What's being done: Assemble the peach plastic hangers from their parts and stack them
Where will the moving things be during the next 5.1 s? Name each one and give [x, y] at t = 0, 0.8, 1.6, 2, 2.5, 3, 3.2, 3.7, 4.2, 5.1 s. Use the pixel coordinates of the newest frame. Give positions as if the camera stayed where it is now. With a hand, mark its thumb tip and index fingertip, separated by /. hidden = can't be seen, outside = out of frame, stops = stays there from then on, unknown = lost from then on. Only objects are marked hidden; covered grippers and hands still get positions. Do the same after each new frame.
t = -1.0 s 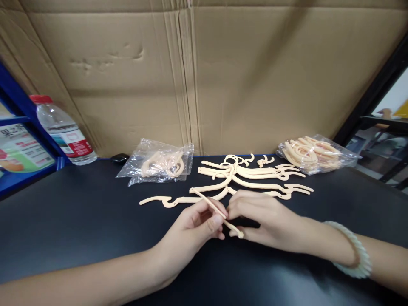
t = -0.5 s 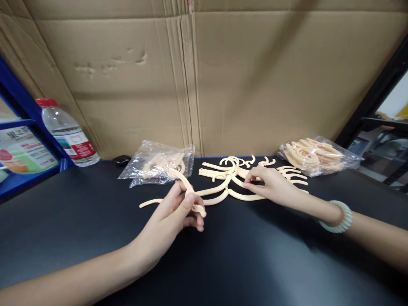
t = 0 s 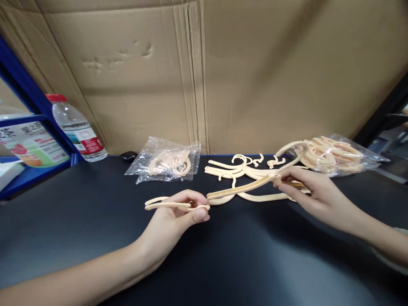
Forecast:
peach hanger end piece: [182, 206] [191, 202] [177, 201] [178, 179] [163, 227] [180, 203] [180, 203] [180, 202] [187, 194] [183, 200]
peach hanger body with hook: [270, 177] [282, 183] [265, 197] [270, 166] [239, 205] [250, 187] [249, 186] [250, 186] [255, 188] [256, 190]
left hand: [212, 210]/[207, 206] [212, 206]/[203, 216] [207, 206]/[189, 213] [218, 218]/[215, 226] [234, 294]/[241, 256] [221, 243]/[229, 210] [218, 249]/[234, 218] [217, 250]/[239, 225] [218, 252]/[235, 224] [228, 247]/[246, 246]
right hand: [279, 183]/[278, 187] [286, 186]/[279, 184] [282, 204]/[272, 200] [281, 186]/[274, 177] [262, 213]/[253, 205] [271, 197]/[268, 197] [271, 198]/[265, 193] [272, 198]/[264, 193] [277, 196]/[270, 194] [286, 168]/[280, 172]

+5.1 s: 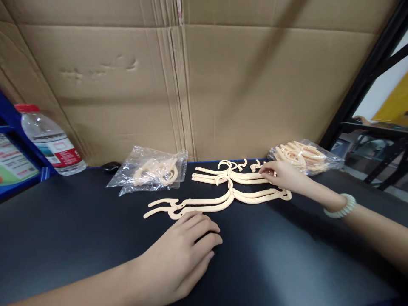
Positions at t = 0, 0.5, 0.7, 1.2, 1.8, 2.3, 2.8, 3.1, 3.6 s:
peach hanger end piece: [256, 167] [257, 164] [260, 157] [233, 175] [191, 201] [189, 205] [179, 207] [176, 207] [174, 204]
peach hanger body with hook: [229, 175] [229, 175] [229, 175] [230, 175] [230, 175] [231, 171] [247, 146] [246, 174] [264, 186]
left hand: [210, 251]/[227, 248] [213, 243]/[226, 245] [214, 242]/[229, 233] [223, 244]/[230, 210] [205, 201]/[204, 217] [214, 211]/[209, 217] [205, 211]/[202, 217] [201, 211]/[198, 219] [196, 207]/[192, 214]
right hand: [264, 172]/[260, 176] [254, 163]/[251, 167] [254, 157]/[249, 156] [241, 189]/[247, 192] [243, 182]/[245, 180] [247, 175]/[246, 174] [257, 166]/[255, 158] [258, 190]/[258, 187] [260, 192]/[264, 199]

